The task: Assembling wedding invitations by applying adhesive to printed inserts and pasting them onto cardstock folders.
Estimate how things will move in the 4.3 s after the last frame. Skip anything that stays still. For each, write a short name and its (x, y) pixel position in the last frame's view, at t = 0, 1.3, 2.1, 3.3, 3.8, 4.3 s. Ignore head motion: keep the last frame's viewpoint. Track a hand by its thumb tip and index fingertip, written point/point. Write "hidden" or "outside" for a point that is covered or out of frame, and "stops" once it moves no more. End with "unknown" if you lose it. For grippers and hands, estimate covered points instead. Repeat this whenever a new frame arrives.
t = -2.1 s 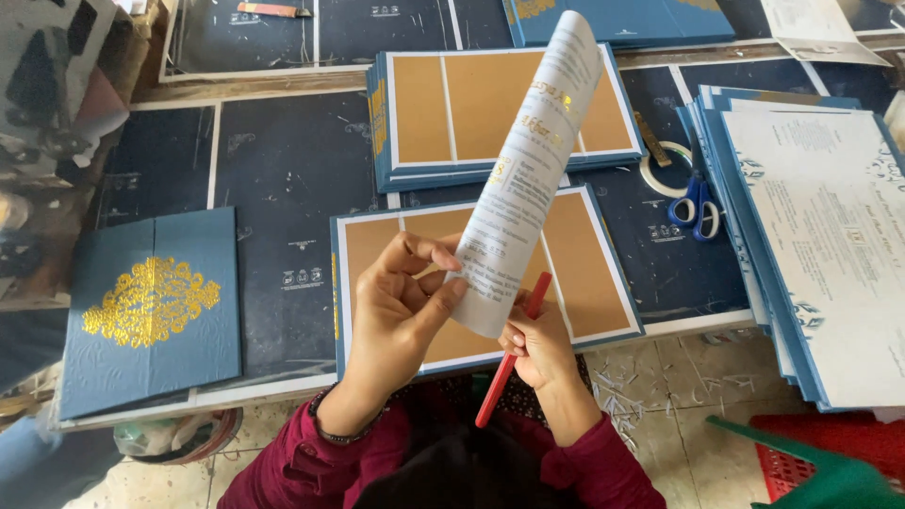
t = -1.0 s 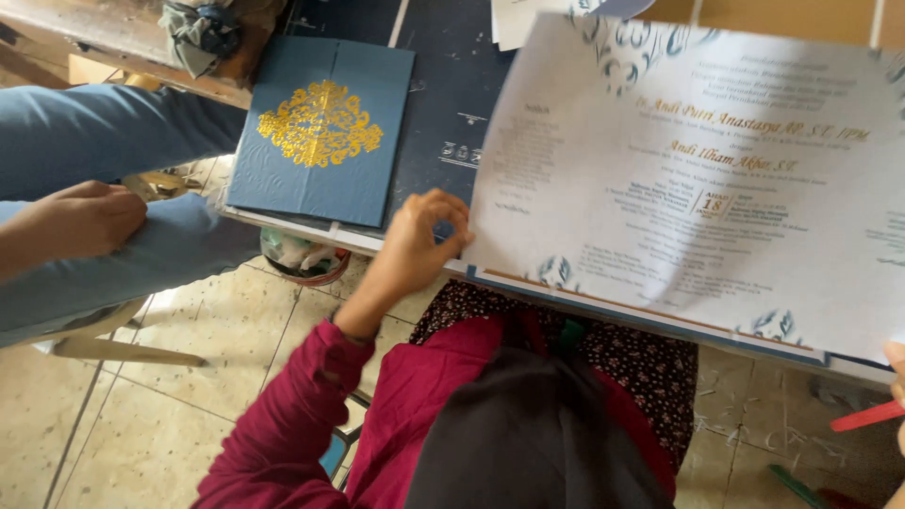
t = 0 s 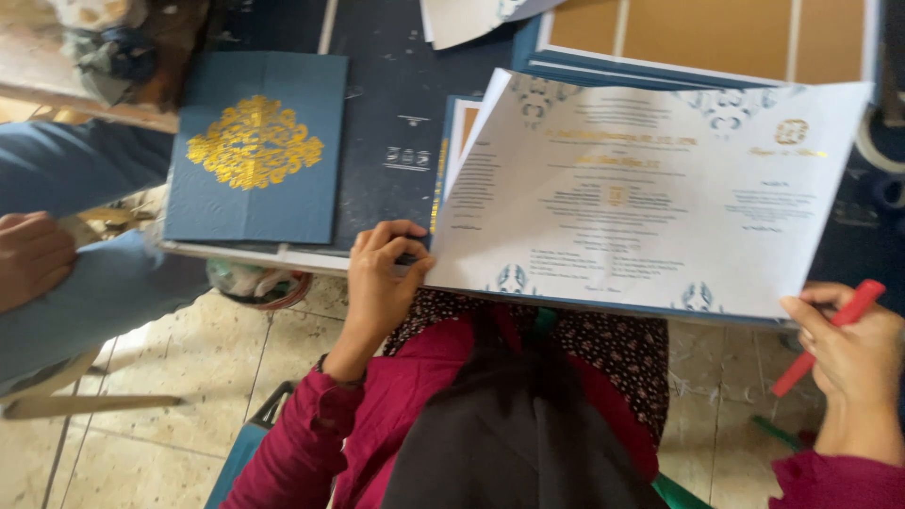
white printed invitation insert: (629, 198) (593, 206) stops
red pen-like tool: (829, 336) (804, 320) (789, 328) (832, 325) (880, 360) (694, 402)
left hand: (431, 259)/(425, 260) (419, 263)/(416, 217) (762, 211)/(772, 145) (453, 170)/(446, 100) (576, 315)/(600, 238) (676, 292)/(679, 212)
right hand: (787, 299)/(802, 302) (767, 301)/(783, 303) (755, 305)/(769, 283) (792, 284)/(798, 281) (831, 327)/(883, 344) (679, 332)/(693, 308)

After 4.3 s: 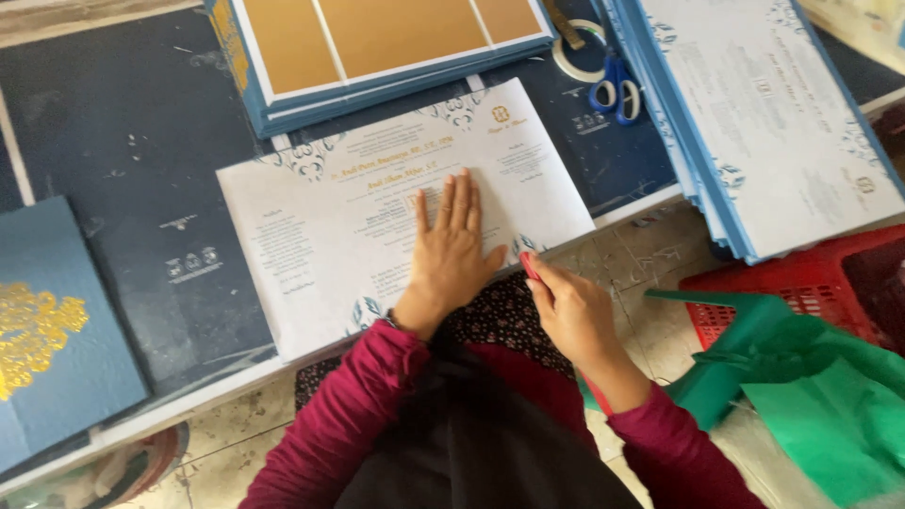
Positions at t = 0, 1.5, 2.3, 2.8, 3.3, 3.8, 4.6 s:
red pen-like tool: (566, 332) (489, 184) (490, 185) (546, 308) (413, 387) (348, 201) (411, 395)
blue folder with gold lining: hidden hidden hidden (407, 211) (404, 214) (386, 225) (390, 222)
left hand: (509, 252)/(476, 186) (282, 291)/(243, 264) (272, 288)/(257, 301) (266, 262)/(259, 270) (274, 286)/(260, 298) (273, 289)/(262, 299) (280, 325)/(275, 314)
right hand: (528, 283)/(528, 258) (459, 122)/(455, 109) (461, 133)/(456, 117) (528, 265)/(523, 239) (381, 343)/(374, 323) (310, 157)/(310, 144) (381, 347)/(376, 324)

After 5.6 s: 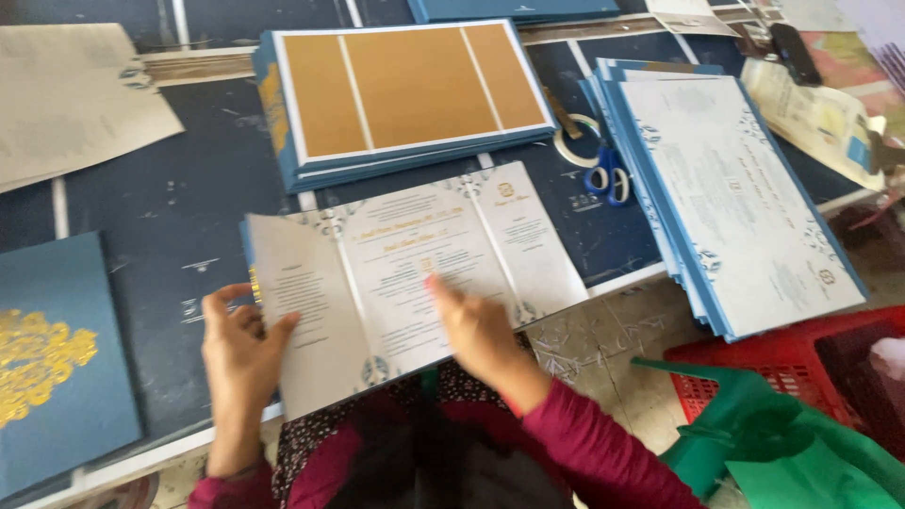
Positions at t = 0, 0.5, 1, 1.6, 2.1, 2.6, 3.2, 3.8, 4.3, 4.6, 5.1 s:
white printed invitation insert: (421, 276) (407, 275) (407, 275) (410, 273) (411, 275) (408, 276) (408, 281) (405, 276) stops
red pen-like tool: (470, 339) (619, 312) (569, 214) (542, 192) (519, 199) (505, 285) (487, 318) (452, 335) (412, 333) (389, 246) (372, 333)
blue folder with gold lining: (421, 276) hidden hidden (409, 271) (409, 273) (400, 275) (393, 281) (384, 279) (379, 282) (372, 282) (364, 285)
left hand: (294, 317)/(250, 296) (231, 322)/(202, 318) (231, 342)/(214, 318) (263, 345)/(235, 313) (266, 338)/(240, 314) (263, 344)/(230, 322) (269, 349)/(225, 324) (261, 348)/(226, 327) (260, 349)/(222, 328) (255, 347)/(220, 327) (239, 349)/(220, 329)
right hand: (446, 295)/(425, 275) (578, 297)/(562, 276) (526, 199)/(511, 189) (501, 183)/(485, 175) (475, 195)/(461, 187) (460, 300)/(441, 288) (449, 332)/(424, 334) (417, 361)/(383, 350) (362, 350)/(365, 350) (341, 257)/(330, 257) (356, 348)/(295, 357)

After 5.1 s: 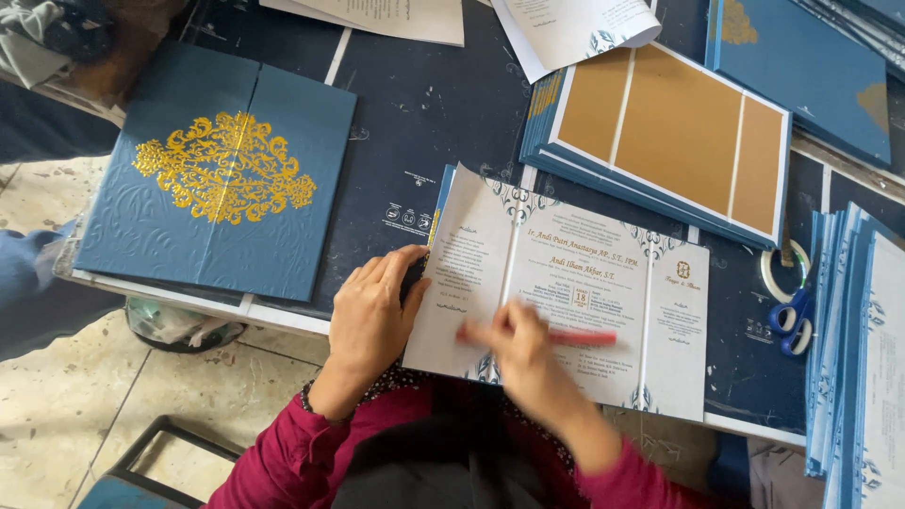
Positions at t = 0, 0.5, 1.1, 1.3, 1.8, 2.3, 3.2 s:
red pen-like tool: (537, 336) (500, 358) (491, 345) (511, 241) (686, 301) (645, 293) (439, 332)
left hand: (424, 278)/(422, 252) (415, 276)/(423, 253) (401, 275)/(412, 250) (414, 282)/(419, 250) (442, 297)/(448, 269) (435, 377)/(445, 297) (429, 327)/(426, 221)
right hand: (506, 337)/(461, 314) (440, 363)/(437, 369) (444, 353)/(413, 353) (459, 229)/(436, 221) (699, 262)/(701, 241) (646, 245)/(645, 225) (435, 345)/(412, 313)

